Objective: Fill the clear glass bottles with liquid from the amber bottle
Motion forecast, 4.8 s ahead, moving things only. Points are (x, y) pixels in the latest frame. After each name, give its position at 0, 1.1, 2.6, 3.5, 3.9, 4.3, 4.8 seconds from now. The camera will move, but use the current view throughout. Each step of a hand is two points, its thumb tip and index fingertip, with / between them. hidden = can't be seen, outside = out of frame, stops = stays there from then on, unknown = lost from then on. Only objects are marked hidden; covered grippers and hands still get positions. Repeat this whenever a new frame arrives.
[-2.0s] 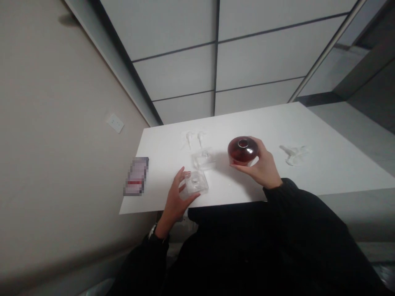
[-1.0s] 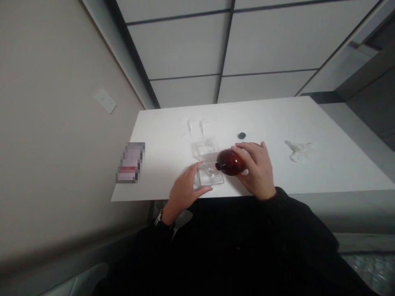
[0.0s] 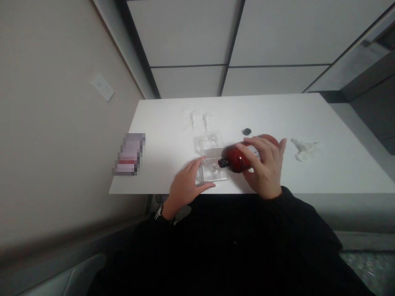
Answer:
right hand: (245, 158)/(236, 142) (248, 157)/(237, 143) (250, 156)/(238, 144) (251, 156)/(238, 144) (252, 157)/(237, 145) (254, 157)/(236, 146) (251, 155)/(236, 146)

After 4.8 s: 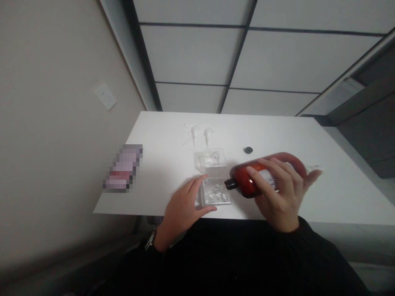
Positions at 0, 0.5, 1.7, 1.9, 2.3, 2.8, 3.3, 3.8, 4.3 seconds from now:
amber bottle: (267, 175) (267, 175) (252, 169) (253, 168) (257, 165) (261, 162) (268, 164) stops
clear square glass bottle: (215, 192) (215, 192) (186, 180) (186, 170) (196, 159) (209, 166) (212, 176) stops
clear square glass bottle: (210, 160) (210, 160) (210, 160) (210, 160) (210, 160) (210, 160) (224, 173) stops
left hand: (214, 207)/(207, 177) (215, 208)/(208, 177) (186, 189)/(183, 165) (184, 179)/(182, 156) (199, 172)/(199, 136) (214, 177)/(216, 143) (221, 186)/(220, 150) stops
right hand: (259, 177)/(245, 167) (259, 177)/(244, 167) (241, 176)/(259, 156) (240, 175)/(260, 154) (244, 172)/(264, 152) (253, 169)/(269, 149) (261, 172)/(260, 151) (261, 169)/(256, 151) (263, 169)/(253, 153)

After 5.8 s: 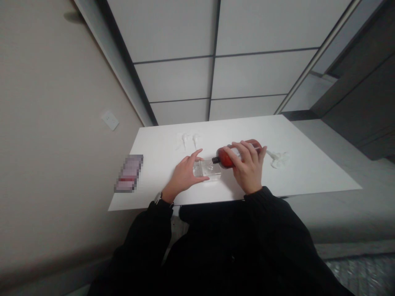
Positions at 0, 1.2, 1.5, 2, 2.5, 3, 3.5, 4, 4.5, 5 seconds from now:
left hand: (208, 178)/(203, 150) (208, 178)/(205, 151) (208, 178)/(206, 156) (209, 177)/(207, 164) stops

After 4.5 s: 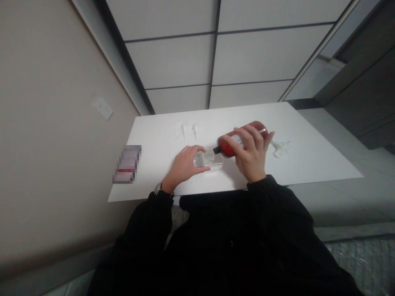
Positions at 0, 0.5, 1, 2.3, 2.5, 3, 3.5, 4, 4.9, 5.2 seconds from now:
amber bottle: (242, 139) (242, 139) (243, 139) (243, 137) (243, 136) (242, 136) (242, 137) (242, 136) (237, 133) (231, 132)
left hand: (208, 168)/(204, 154) (209, 168)/(205, 153) (210, 163)/(205, 150) (201, 151)/(205, 151) (200, 151)/(205, 151) (201, 151)/(205, 151) (199, 153)/(205, 151) (211, 165)/(206, 150) stops
right hand: (238, 146)/(223, 135) (238, 147)/(222, 134) (237, 146)/(221, 136) (235, 145)/(221, 136) (234, 144)/(222, 136) (229, 145)/(219, 137) (229, 146)/(218, 139) (229, 145)/(219, 138) (224, 140)/(209, 143) (224, 143)/(204, 145)

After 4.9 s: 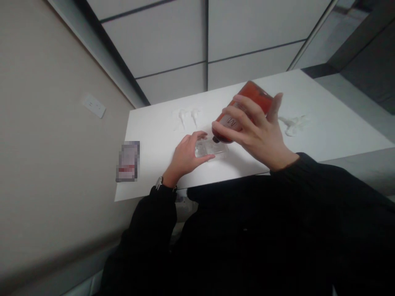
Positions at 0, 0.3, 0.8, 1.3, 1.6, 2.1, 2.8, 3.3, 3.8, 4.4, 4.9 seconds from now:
amber bottle: (243, 113) (236, 112) (245, 124) (260, 123) (256, 123) (257, 127) (232, 146) (223, 144) (216, 143) (216, 140) (213, 139)
clear square glass bottle: (200, 146) (200, 146) (200, 146) (200, 146) (200, 146) (186, 153) (195, 170) stops
clear square glass bottle: (213, 148) (216, 147) (213, 144) (208, 140) stops
left hand: (215, 156)/(207, 137) (214, 154)/(206, 136) (211, 153)/(207, 136) (207, 149)/(202, 130) (203, 148)/(193, 120) (189, 161)/(180, 143) (203, 175)/(194, 152) stops
right hand: (228, 124)/(211, 129) (228, 126)/(205, 131) (244, 134)/(231, 115) (246, 130)/(268, 111) (244, 129)/(263, 118) (245, 137)/(264, 114) (230, 154)/(215, 141) (227, 150)/(201, 147) (217, 148)/(196, 151) (205, 152)/(195, 159) (199, 153)/(195, 162)

